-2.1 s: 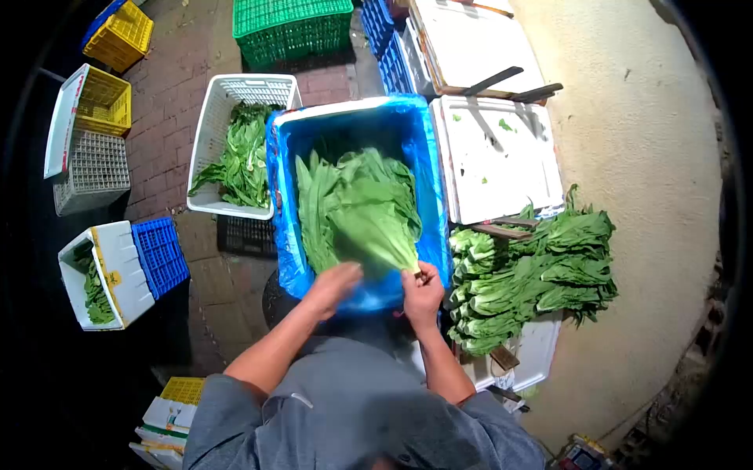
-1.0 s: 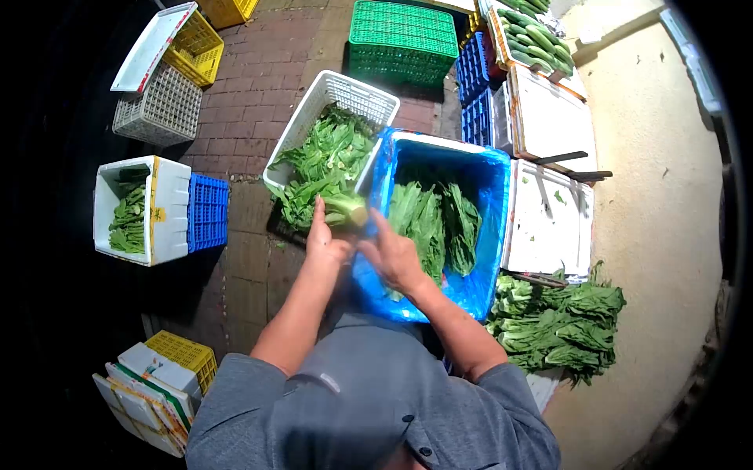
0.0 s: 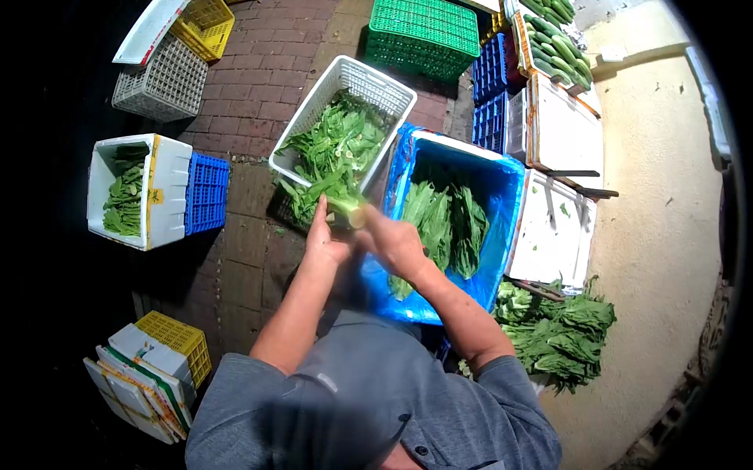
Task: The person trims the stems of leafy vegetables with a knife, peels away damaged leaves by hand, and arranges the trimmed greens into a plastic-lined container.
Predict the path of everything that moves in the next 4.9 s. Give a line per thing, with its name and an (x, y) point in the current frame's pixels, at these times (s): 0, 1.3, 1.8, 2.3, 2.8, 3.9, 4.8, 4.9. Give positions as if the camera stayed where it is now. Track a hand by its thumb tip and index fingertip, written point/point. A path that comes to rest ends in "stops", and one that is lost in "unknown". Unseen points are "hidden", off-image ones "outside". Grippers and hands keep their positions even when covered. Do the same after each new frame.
small knife with red-tipped handle: hidden (380, 259) (396, 284) (409, 297) (413, 303) hidden (569, 347) (567, 347)
slender head of leafy lettuce: (327, 199) (316, 206) (352, 218) (372, 222) (380, 232) (581, 352) (585, 336) (585, 334)
left hand: (322, 195)/(343, 198) (320, 226)/(328, 223) (335, 219)/(308, 207) (342, 200)/(338, 194) (343, 195)/(359, 202) (589, 363)/(585, 349) (411, 299)/(406, 304) (405, 299)/(401, 305)
right hand: (359, 237)/(363, 209) (351, 211)/(355, 221) (368, 254)/(382, 233) (381, 262)/(397, 239) (391, 272)/(404, 250) (549, 346)/(553, 338) (585, 332)/(579, 339) (586, 331)/(581, 337)

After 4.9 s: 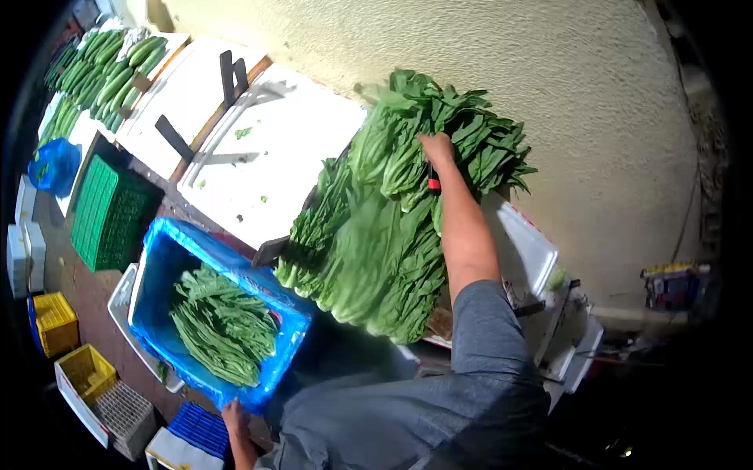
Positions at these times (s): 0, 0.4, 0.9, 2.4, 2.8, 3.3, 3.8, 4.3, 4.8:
small knife with red-tipped handle: (433, 176) (446, 198) (356, 365) hidden hidden hidden hidden (136, 445) (131, 443)
long head of leafy lettuce: hidden (222, 290) (216, 284) (127, 408) (136, 419) (141, 417) (134, 427) stops
left hand: (235, 397)/(239, 403) (226, 364)/(228, 363) (241, 281)/(234, 303) (124, 409)/(126, 396) (134, 423)/(133, 407) (140, 425)/(139, 406) (139, 436)/(130, 421) (141, 443)/(132, 429) (143, 444)/(135, 430)
right hand: (418, 137)/(433, 143) (445, 150)/(452, 154) (342, 326)/(340, 329) (133, 419)/(116, 412) (133, 422)/(125, 415) (138, 422)/(131, 415) (124, 419)/(118, 412) (130, 440)/(123, 434) (120, 439)/(119, 431)

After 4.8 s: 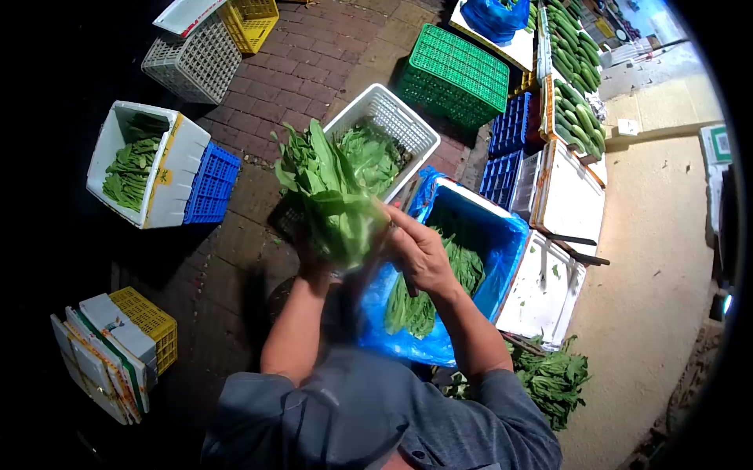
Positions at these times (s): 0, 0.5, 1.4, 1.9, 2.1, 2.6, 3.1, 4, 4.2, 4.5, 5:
small knife with red-tipped handle: (404, 268) (435, 224) hidden hidden hidden (517, 417) (520, 418) (463, 408) (445, 395) (439, 381) (447, 375)
long head of leafy lettuce: (331, 197) (317, 214) (427, 239) (554, 369) (551, 403) (545, 416) (546, 411) (548, 403) stops
large head of leafy lettuce: hidden hidden hidden hidden hidden (448, 301) (448, 301) (419, 275) (420, 277) (425, 281) (458, 292)
stem end with outer leaves attached: (353, 209) (383, 156) hidden hidden hidden hidden hidden hidden hidden hidden hidden
left hand: (300, 210)/(327, 196) (295, 224)/(321, 208) (408, 273)/(408, 258) (538, 384)/(539, 350) (536, 388)/(534, 366) (432, 331)/(421, 321) (428, 329)/(418, 322) (402, 312)/(382, 302) (406, 310)/(387, 299) (415, 309)/(392, 297) (449, 307)/(445, 304)
right hand: (393, 231)/(379, 206) (444, 172)/(437, 143) (424, 280)/(423, 266) (530, 384)/(531, 368) (533, 412)/(530, 405) (540, 409)/(533, 414) (542, 406)/(536, 410) (475, 391)/(472, 387) (447, 382)/(445, 375) (437, 371)/(435, 363) (457, 361)/(451, 355)

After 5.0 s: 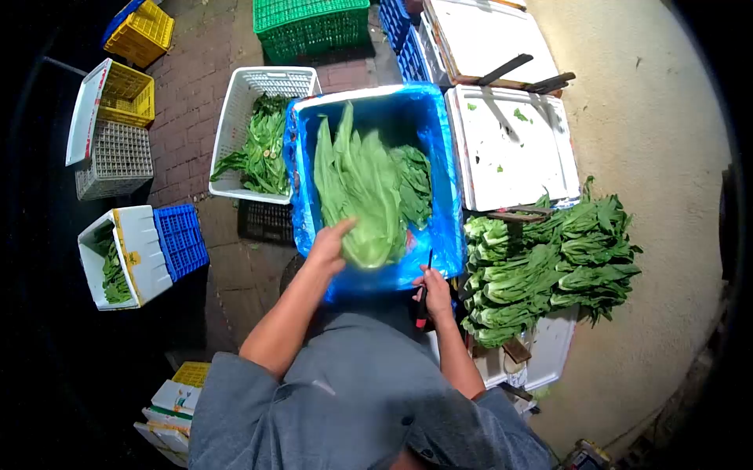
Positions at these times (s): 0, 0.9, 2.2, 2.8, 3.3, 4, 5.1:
small knife with red-tipped handle: (425, 294) hidden hidden hidden hidden (229, 178) (260, 233)
large head of leafy lettuce: (359, 197) (223, 196) (226, 203) (219, 206) (219, 207) (208, 216) (199, 193)
left hand: (353, 219)/(358, 217) (213, 203)/(241, 193) (218, 205)/(239, 194) (217, 212)/(235, 201) (212, 215)/(232, 203) (198, 222)/(217, 212) (185, 218)/(213, 190)
right hand: (427, 272)/(420, 268) (242, 238)/(245, 189) (240, 230)/(237, 189) (238, 223)/(233, 195) (235, 229)/(228, 197) (214, 169)/(220, 169) (239, 217)/(245, 193)

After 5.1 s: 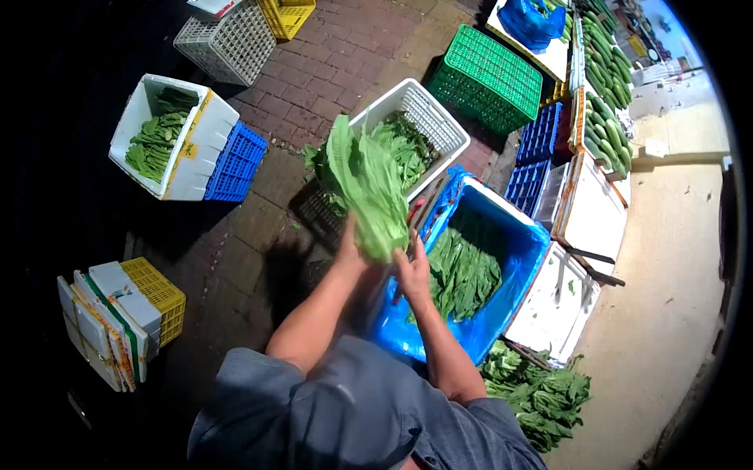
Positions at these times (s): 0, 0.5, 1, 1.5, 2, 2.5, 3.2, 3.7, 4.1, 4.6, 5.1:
small knife with red-tipped handle: (404, 276) hidden hidden hidden hidden hidden hidden (443, 451) (438, 445) (433, 437) (417, 439)
large head of leafy lettuce: (366, 192) (356, 185) (356, 203) (362, 204) (360, 221) (367, 209) (532, 351) (488, 432) (480, 434) stops
left hand: (349, 209)/(382, 201) (357, 225)/(362, 221) (358, 215)/(348, 231) (365, 217)/(352, 229) (357, 218)/(367, 230) (346, 218)/(366, 217) (511, 381)/(510, 366) (485, 439)/(485, 423) (470, 436)/(483, 427) (486, 422)/(491, 412) (431, 328)/(425, 324)
right hand: (397, 250)/(410, 230) (393, 266)/(397, 260) (397, 262)/(398, 256) (398, 253)/(402, 253) (413, 245)/(416, 246) (413, 251)/(402, 255) (492, 392)/(496, 379) (464, 446)/(459, 445) (459, 440)/(452, 440) (450, 438)/(447, 435) (437, 433)/(434, 431)

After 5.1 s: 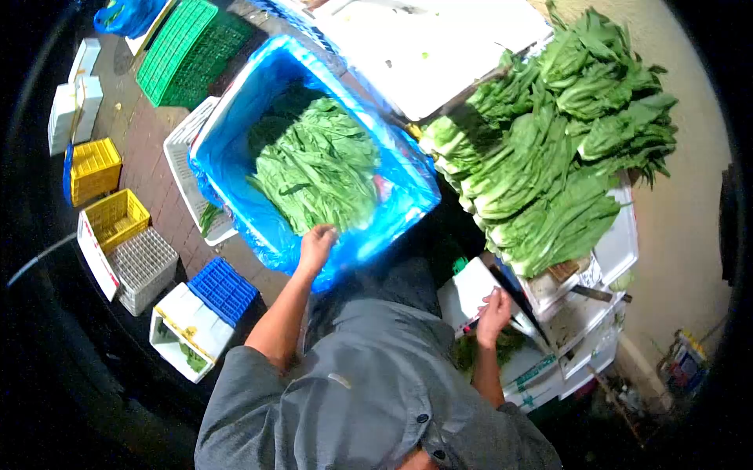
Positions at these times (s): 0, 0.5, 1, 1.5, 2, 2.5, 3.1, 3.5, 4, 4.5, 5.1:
small knife with red-tipped handle: (478, 320) (376, 234) (373, 220) (376, 227) (379, 225) (374, 219) (377, 218) (378, 218) (384, 219) (388, 208) (390, 205)
left hand: (332, 231)/(333, 230) (346, 246)/(342, 247) (321, 235)/(318, 232) (316, 222)/(303, 224) (328, 241)/(326, 247) (328, 244)/(330, 250) (329, 244)/(333, 247) (329, 242)/(332, 248) (327, 239)/(330, 243) (327, 242)/(331, 244) (313, 229)/(323, 228)
right hand: (495, 290)/(493, 288) (363, 195)/(365, 194) (361, 188)/(366, 194) (362, 198)/(362, 204) (363, 198)/(364, 205) (357, 192)/(362, 200) (360, 192)/(363, 198) (361, 190)/(360, 198) (366, 194)/(366, 201) (362, 181)/(368, 191) (360, 189)/(369, 195)

